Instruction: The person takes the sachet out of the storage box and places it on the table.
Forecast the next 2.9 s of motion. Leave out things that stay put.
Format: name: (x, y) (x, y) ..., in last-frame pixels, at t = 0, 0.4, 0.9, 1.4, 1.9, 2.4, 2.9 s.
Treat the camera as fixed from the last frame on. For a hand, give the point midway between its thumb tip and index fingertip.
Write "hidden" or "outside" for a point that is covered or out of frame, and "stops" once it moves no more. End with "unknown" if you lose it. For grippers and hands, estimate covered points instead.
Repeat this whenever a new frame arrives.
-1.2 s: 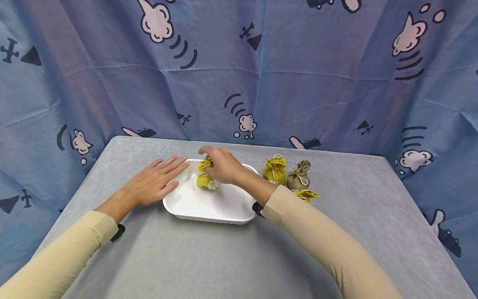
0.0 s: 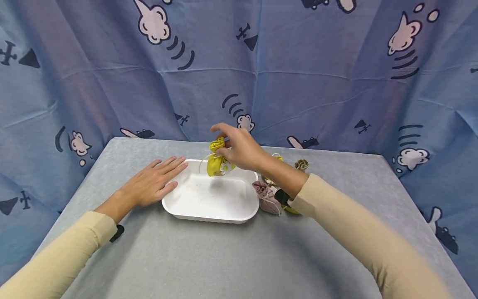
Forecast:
yellow drawstring sachet: (218, 162) (239, 149) (276, 144) (306, 149) (326, 161) (329, 169) (326, 181)
right hand: (221, 141) (247, 130) (288, 125) (320, 129) (341, 140) (344, 149) (337, 162)

